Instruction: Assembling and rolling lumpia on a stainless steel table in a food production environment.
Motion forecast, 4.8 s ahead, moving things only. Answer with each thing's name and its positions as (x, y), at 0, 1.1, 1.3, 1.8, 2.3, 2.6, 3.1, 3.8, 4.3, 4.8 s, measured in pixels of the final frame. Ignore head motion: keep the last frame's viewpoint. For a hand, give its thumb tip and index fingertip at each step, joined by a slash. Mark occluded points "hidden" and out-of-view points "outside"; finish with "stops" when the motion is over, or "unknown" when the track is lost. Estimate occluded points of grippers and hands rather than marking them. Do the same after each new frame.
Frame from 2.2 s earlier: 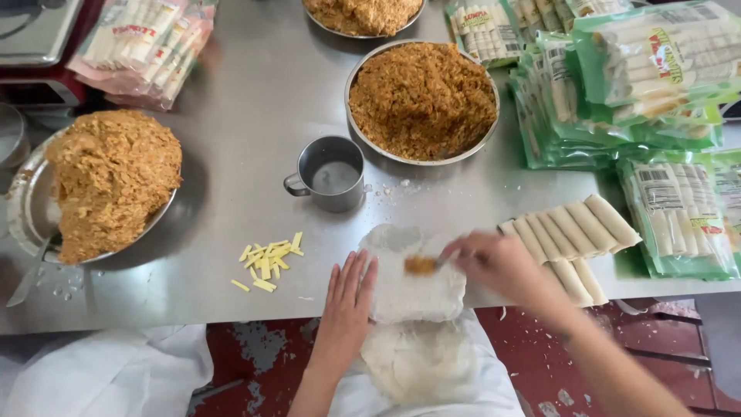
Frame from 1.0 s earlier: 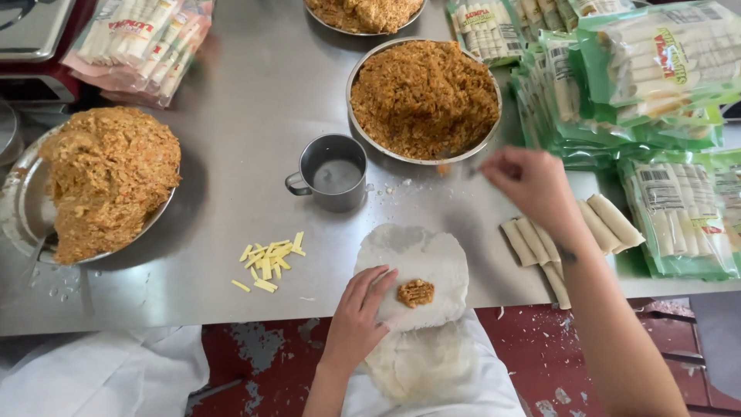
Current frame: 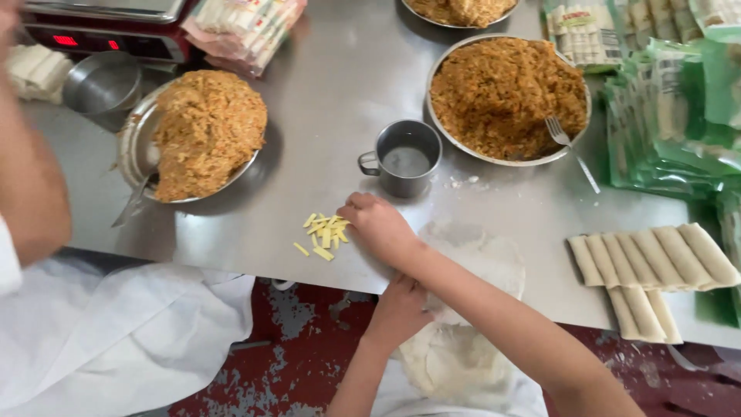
lumpia wrapper: (477, 269) (476, 264) (477, 264) (479, 267) (463, 272) (460, 272) (464, 271) (463, 267) (460, 270) (461, 260)
portion of orange filling: (461, 293) (461, 293) (461, 293) (461, 293) (461, 293) (461, 292) (463, 279) (460, 273) (457, 276) hidden
left hand: (432, 309)/(433, 266) (436, 300)/(439, 269) (437, 301)/(438, 269) (431, 306)/(436, 275) (423, 311)/(442, 253) (460, 311)/(453, 302) (469, 296)/(470, 262) (437, 278)/(449, 264) (428, 279)/(395, 265) (465, 287)/(455, 285)
right hand: (353, 223)/(341, 217) (320, 216)/(324, 221) (319, 216)/(321, 219) (338, 211)/(336, 214) (480, 299)/(469, 280) (503, 279)/(504, 244) (473, 295)/(481, 244) (494, 275)/(488, 262) (502, 280)/(526, 274) (476, 280)/(475, 271)

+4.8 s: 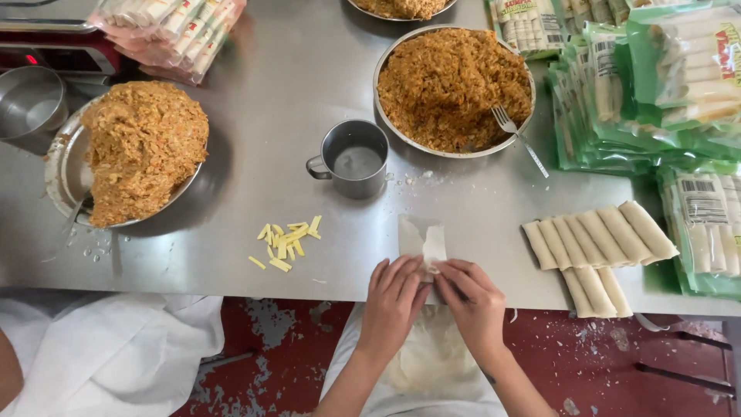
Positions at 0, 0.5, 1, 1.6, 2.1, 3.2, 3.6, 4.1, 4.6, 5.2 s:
lumpia wrapper: (424, 257) (424, 260) (424, 246) (421, 227) (423, 220) (471, 328) (617, 282) (618, 292) stops
lumpia wrapper: hidden hidden hidden hidden hidden hidden hidden (406, 338) (446, 338) (433, 290)
left hand: (429, 285)/(420, 283) (418, 279)/(422, 261) (422, 256)/(420, 241) (416, 227)/(417, 219) (413, 215)/(417, 208) (443, 321)/(449, 312) (470, 364)/(478, 359) (457, 357)/(454, 360) (419, 335)/(422, 309) (450, 283)/(449, 271)
right hand: (440, 276)/(438, 267) (439, 273)/(440, 266) (437, 251)/(431, 241) (436, 227)/(429, 222) (439, 216)/(430, 210) (467, 346)/(471, 297) (609, 293)/(665, 267) (497, 376)/(490, 339) (481, 333)/(473, 319) (447, 282)/(463, 221)

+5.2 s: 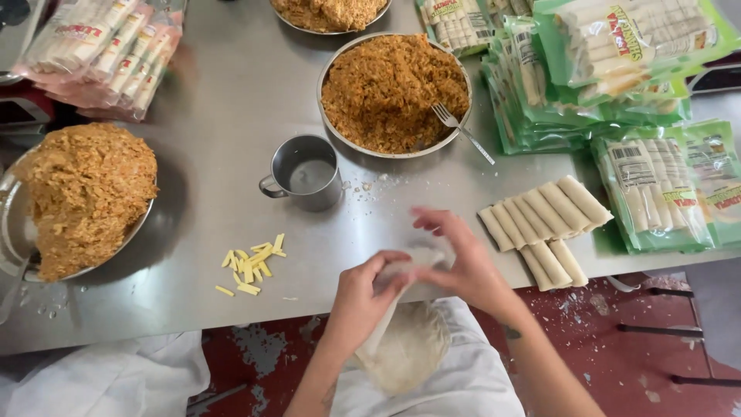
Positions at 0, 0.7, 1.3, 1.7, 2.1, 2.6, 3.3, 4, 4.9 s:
metal fork: (462, 131) (462, 131) (462, 131) (462, 131) (462, 131) (462, 131) (458, 105) (460, 91) (450, 94)
lumpia wrapper: (399, 284) (396, 261) (394, 266) (401, 261) (396, 255) (391, 260) (400, 259) stops
left hand: (411, 274)/(409, 263) (357, 291)/(367, 279) (435, 292)/(383, 241) (436, 297)/(380, 237) (412, 295)/(355, 248) (419, 294)/(352, 249) (405, 264)/(377, 224) (409, 267)/(384, 230) (409, 267)/(386, 234)
right hand: (406, 274)/(413, 213) (451, 296)/(412, 292) (302, 191)/(298, 166) (292, 185)/(304, 169) (413, 220)/(396, 193) (403, 250)/(378, 225) (486, 133)/(474, 125) (472, 96)/(467, 88) (459, 100)/(451, 95)

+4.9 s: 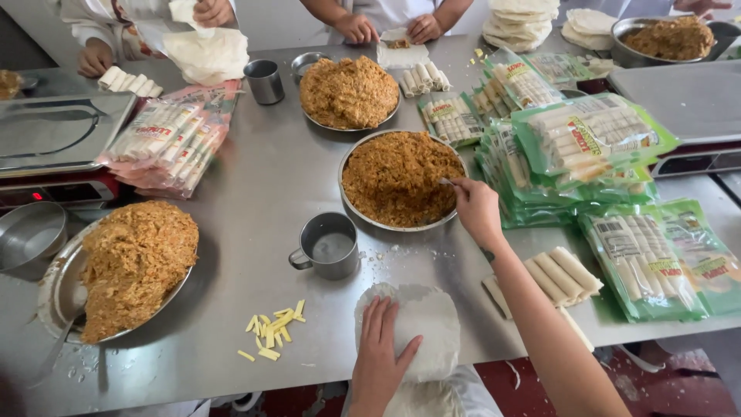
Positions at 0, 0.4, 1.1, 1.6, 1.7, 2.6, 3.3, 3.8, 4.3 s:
metal fork: (450, 183) (453, 180) (432, 342) (461, 226) (456, 172) (447, 181) stops
lumpia wrapper: (411, 331) (411, 331) (405, 331) (408, 333) (408, 333) (418, 317) (404, 327) (400, 322) (406, 332)
portion of orange filling: hidden hidden (411, 350) (412, 352) (412, 352) (412, 352) (412, 352) (409, 334) (412, 344)
left hand: (421, 337)/(399, 304) (422, 339)/(401, 306) (407, 392)/(393, 325) (413, 378)/(390, 325) (409, 383)/(392, 327) (399, 377)/(393, 325) (419, 388)/(388, 328) (398, 324)/(401, 305) (396, 359)/(401, 333)
right hand: (458, 187)/(452, 183) (461, 185)/(452, 182) (447, 343)/(445, 342) (491, 236)/(465, 236) (481, 183)/(466, 177) (284, 314)/(289, 317) (425, 356)/(415, 344) (424, 321)/(407, 283) (434, 354)/(418, 326)

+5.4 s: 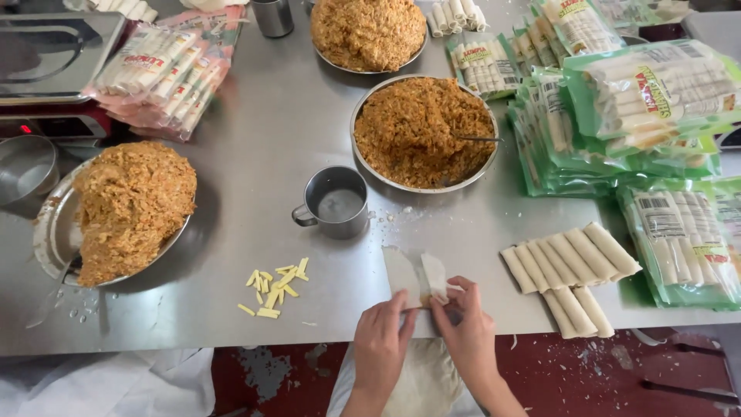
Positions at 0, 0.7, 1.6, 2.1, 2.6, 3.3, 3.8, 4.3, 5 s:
lumpia wrapper: (418, 281) (415, 288) (410, 265) (406, 253) (421, 303) (593, 318) stops
lumpia wrapper: hidden hidden hidden hidden hidden (404, 364) (397, 374) (397, 383) (418, 391)
left hand: (416, 309)/(405, 294) (408, 314)/(414, 292) (406, 279)/(409, 264) (407, 259)/(407, 253) (413, 317)/(414, 291) (436, 394)/(437, 374) (445, 396)/(443, 398) (448, 392)/(438, 386) (403, 375)/(398, 383)
right hand: (432, 304)/(449, 289) (427, 309)/(421, 292) (421, 273)/(412, 259) (412, 256)/(409, 249) (423, 319)/(419, 290) (594, 334)/(639, 307) (492, 398)/(482, 384) (449, 393)/(451, 374) (453, 404)/(447, 362)

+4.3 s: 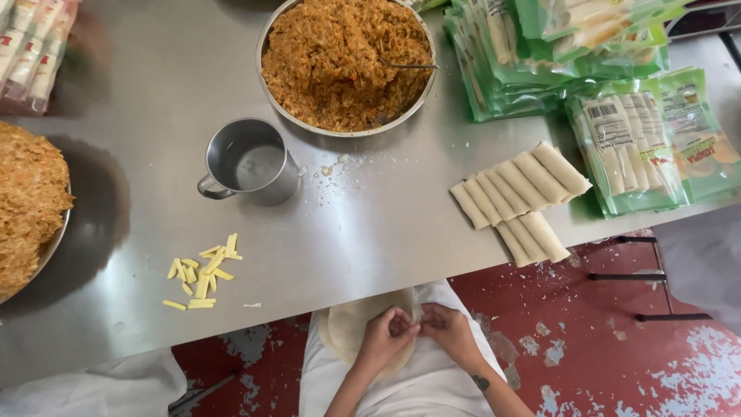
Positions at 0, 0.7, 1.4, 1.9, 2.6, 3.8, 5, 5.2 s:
lumpia wrapper: (368, 330) (390, 332) (389, 336) (305, 352) (354, 350) (370, 252) (367, 258) (367, 265)
left hand: (418, 328)/(408, 325) (374, 320)/(371, 328) (370, 306)/(384, 289) (252, 344)/(259, 357) (321, 380)/(317, 351) (375, 245)/(328, 207) (370, 286)/(314, 243) (368, 288)/(315, 243)
right hand: (419, 328)/(420, 310) (425, 338)/(415, 299) (409, 295)/(417, 303) (409, 303)/(418, 297) (394, 335)/(384, 308) (376, 216)/(373, 194) (325, 237)/(301, 206) (321, 233)/(303, 202)

